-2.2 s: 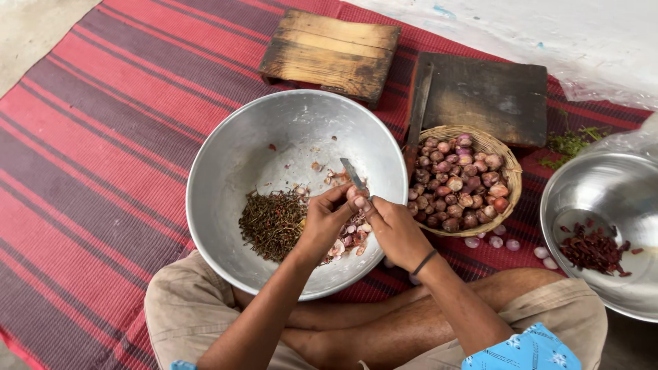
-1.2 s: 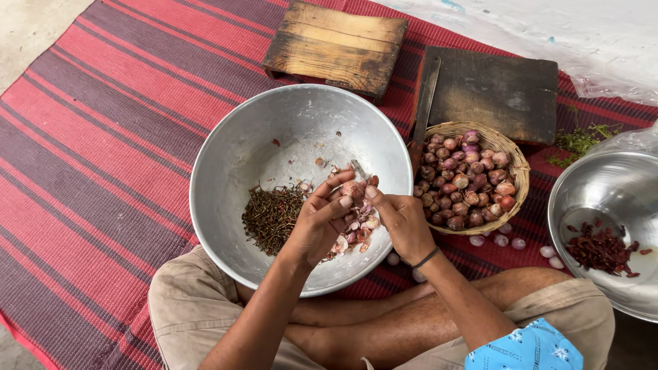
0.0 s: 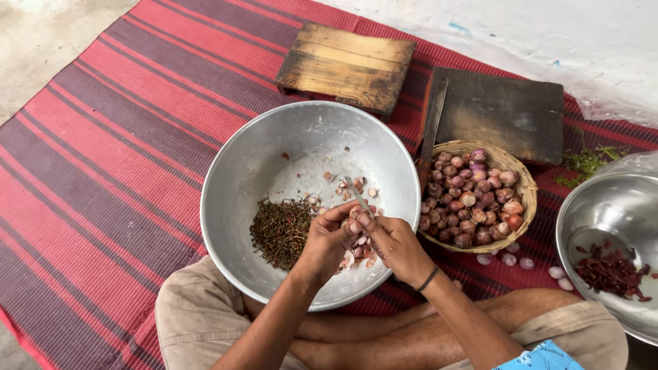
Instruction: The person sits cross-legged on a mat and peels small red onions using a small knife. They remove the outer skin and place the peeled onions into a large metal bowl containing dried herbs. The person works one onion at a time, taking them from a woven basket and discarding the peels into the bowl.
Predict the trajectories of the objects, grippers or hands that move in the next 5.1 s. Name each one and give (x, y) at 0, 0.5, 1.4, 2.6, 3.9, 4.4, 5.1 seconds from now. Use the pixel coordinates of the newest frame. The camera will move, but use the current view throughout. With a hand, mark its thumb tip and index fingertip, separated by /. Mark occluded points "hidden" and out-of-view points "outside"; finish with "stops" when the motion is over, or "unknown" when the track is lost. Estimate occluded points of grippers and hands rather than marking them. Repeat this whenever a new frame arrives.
small green-handled knife: (365, 209) (356, 204) (366, 206) (367, 204) (375, 202) (365, 231) (353, 237)
purple-pink small onion: (357, 214) (353, 212) (349, 211) (355, 211) (348, 210) (350, 207) (345, 200)
left hand: (358, 222)/(362, 202) (362, 225)/(359, 199) (338, 211)/(349, 198) (340, 209)/(353, 211) (334, 211)/(353, 201) (338, 204)/(346, 212) (331, 199)/(344, 205)
right hand: (366, 217)/(367, 244) (367, 218)/(377, 253) (362, 224)/(386, 230) (356, 233)/(381, 230) (363, 229)/(376, 238) (350, 248)/(379, 249) (354, 246)/(372, 250)

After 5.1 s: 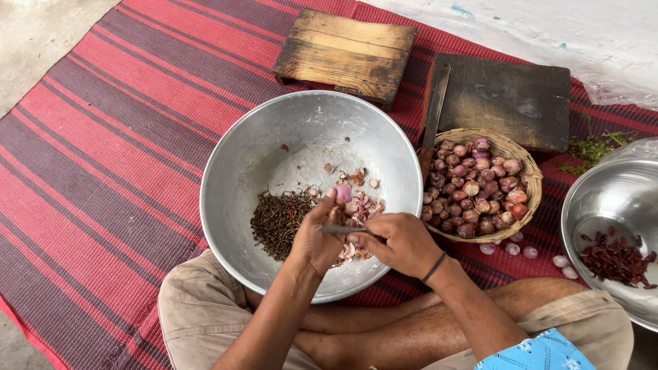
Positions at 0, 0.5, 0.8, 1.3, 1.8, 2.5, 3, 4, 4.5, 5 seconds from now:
small green-handled knife: (352, 230) (361, 199) (389, 188) (390, 184) (432, 179) (364, 198) (371, 201) (360, 194) (363, 196) (366, 192)
purple-pink small onion: (342, 192) (347, 201) (340, 194) (378, 212) (346, 186) (300, 172) stops
left hand: (329, 192)/(342, 197) (342, 198)/(354, 202) (329, 194)/(340, 194) (360, 207)/(367, 208) (352, 223)/(353, 201) (353, 208)/(358, 196) (363, 210)/(360, 196) (348, 200)/(351, 187) (354, 207)/(359, 194) (348, 204)/(356, 191)
right hand: (352, 239)/(371, 242) (371, 209)/(377, 224) (376, 205)/(389, 213) (381, 211)/(381, 206) (421, 197)/(426, 199) (370, 214)/(376, 237) (371, 202)/(386, 238) (366, 211)/(375, 228) (365, 203)/(367, 229) (365, 199)/(382, 232)

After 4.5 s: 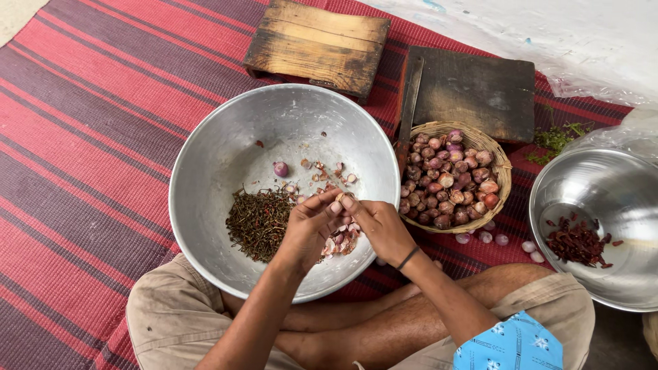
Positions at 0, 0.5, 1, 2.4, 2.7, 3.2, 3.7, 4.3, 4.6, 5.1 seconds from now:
small green-handled knife: (345, 193) (349, 190) (356, 185) (352, 192) (350, 191) (354, 187) (373, 175) (355, 189) (347, 195) (347, 195)
tiny pale onion: (340, 199) (338, 195) (329, 191) (341, 200) (342, 202) (346, 207) (345, 206) (331, 193) stops
left hand: (337, 204)/(342, 191) (331, 202)/(338, 188) (323, 200)/(327, 181) (338, 210)/(339, 192) (339, 209)/(342, 194) (340, 209)/(349, 196) (337, 213)/(347, 195) (323, 196)/(328, 185) (325, 195)/(325, 187) (326, 196)/(323, 188)
right hand: (348, 200)/(349, 226) (348, 197)/(365, 229) (353, 197)/(373, 211) (353, 210)/(354, 202) (357, 208)/(357, 204) (357, 213)/(363, 212) (368, 203)/(372, 204) (363, 201)/(360, 195) (366, 216)/(360, 197) (363, 213)/(357, 198)

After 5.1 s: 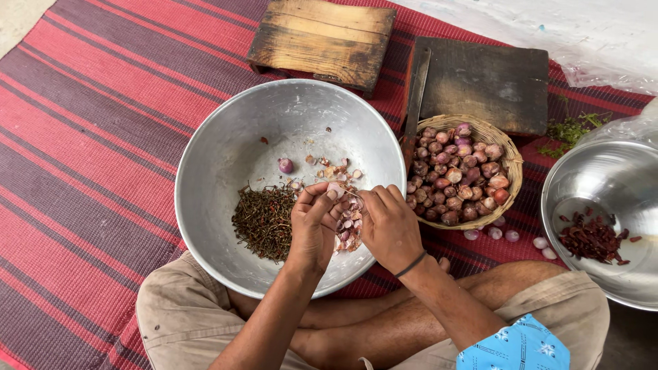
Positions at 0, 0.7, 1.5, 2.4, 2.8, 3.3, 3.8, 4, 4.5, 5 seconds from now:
small green-handled knife: (352, 191) (359, 182) (362, 180) (405, 155) (429, 134) (530, 158) (615, 265) outside (595, 279) (553, 268)
purple-pink small onion: (286, 164) (286, 164) (286, 164) (291, 163) (300, 163) (449, 266) (436, 282) stops
tiny pale onion: (335, 190) (344, 197) (346, 203) hidden hidden hidden hidden (429, 264) stops
left hand: (331, 192)/(327, 184) (340, 200)/(338, 187) (341, 202)/(348, 189) (294, 170)/(286, 155) (307, 165)/(301, 164) (464, 280)/(469, 260) (431, 299)/(438, 280) (428, 307)/(417, 290) (427, 309)/(400, 271) (421, 307)/(396, 278)
right hand: (368, 209)/(362, 194) (357, 201)/(359, 195) (354, 200)/(356, 198) (389, 180)/(397, 174) (413, 154)/(418, 154) (503, 176)/(503, 174) (570, 281)/(572, 275) (636, 332)/(641, 318) (626, 325)/(611, 304) (548, 286)/(546, 286)

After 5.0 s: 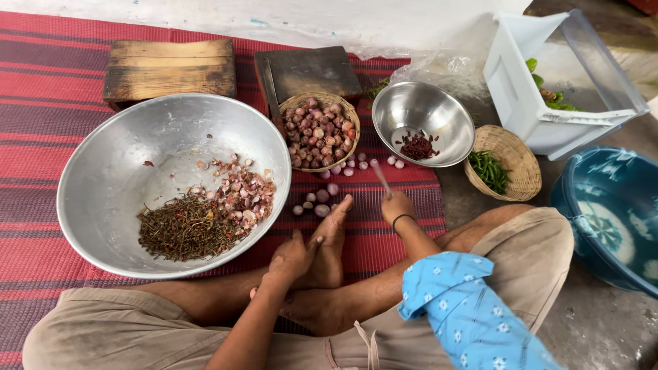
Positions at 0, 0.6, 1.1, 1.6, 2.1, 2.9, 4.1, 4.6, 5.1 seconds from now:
small green-handled knife: (383, 182) (388, 205) (392, 223) (391, 149) (325, 104) (278, 93) (310, 87) (310, 84) (260, 132)
large aluminium bowl: (174, 186) (174, 186) (174, 186) (174, 186) (174, 186) (168, 174) (157, 175) stops
peeled pale pink onion: (401, 266) (401, 266) (385, 253) (361, 170) (347, 175) (328, 181) stops
left hand: (318, 239)/(295, 234) (312, 233)/(294, 231) (310, 232)/(292, 230) (315, 237)/(300, 241) (319, 253)/(309, 257) (215, 255)/(219, 235) (269, 170)/(272, 158) (290, 168)/(308, 161) (241, 148)/(244, 133)
right hand: (385, 193)/(386, 197) (401, 231)/(402, 235) (395, 231)/(392, 233) (381, 154)/(380, 152) (319, 112)/(317, 112) (285, 104)/(281, 104) (312, 101)/(309, 101) (311, 99)/(307, 99) (273, 141)/(274, 153)

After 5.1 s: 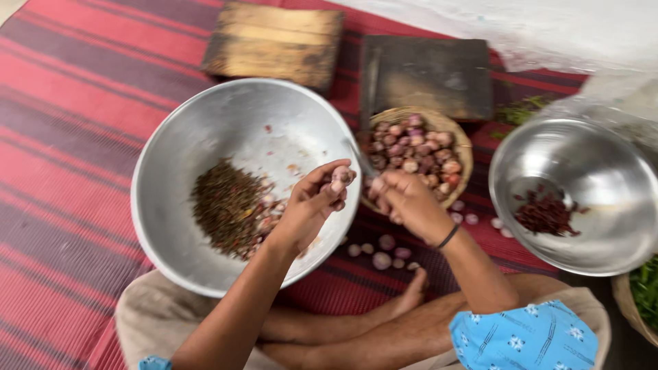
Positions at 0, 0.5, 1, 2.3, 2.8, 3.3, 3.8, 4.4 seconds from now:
small green-handled knife: (366, 164) (317, 200) (298, 213) (278, 204) (299, 204) (278, 212) (279, 219) (277, 219)
small reddish onion: (341, 177) (319, 213) (285, 218) (282, 215) (269, 205) (274, 215) (276, 224) (279, 222)
left hand: (337, 189)/(345, 166) (318, 222)/(323, 203) (285, 227)/(294, 208) (277, 222)/(283, 201) (260, 211)/(272, 195) (263, 214)/(278, 201) (271, 221)/(284, 215) (271, 220)/(280, 216)
right hand: (379, 181)/(376, 195) (329, 217)/(332, 239) (301, 217)/(325, 250) (287, 214)/(307, 244) (301, 198)/(316, 233) (270, 233)/(301, 232) (286, 229)/(307, 233) (282, 226)/(298, 240)

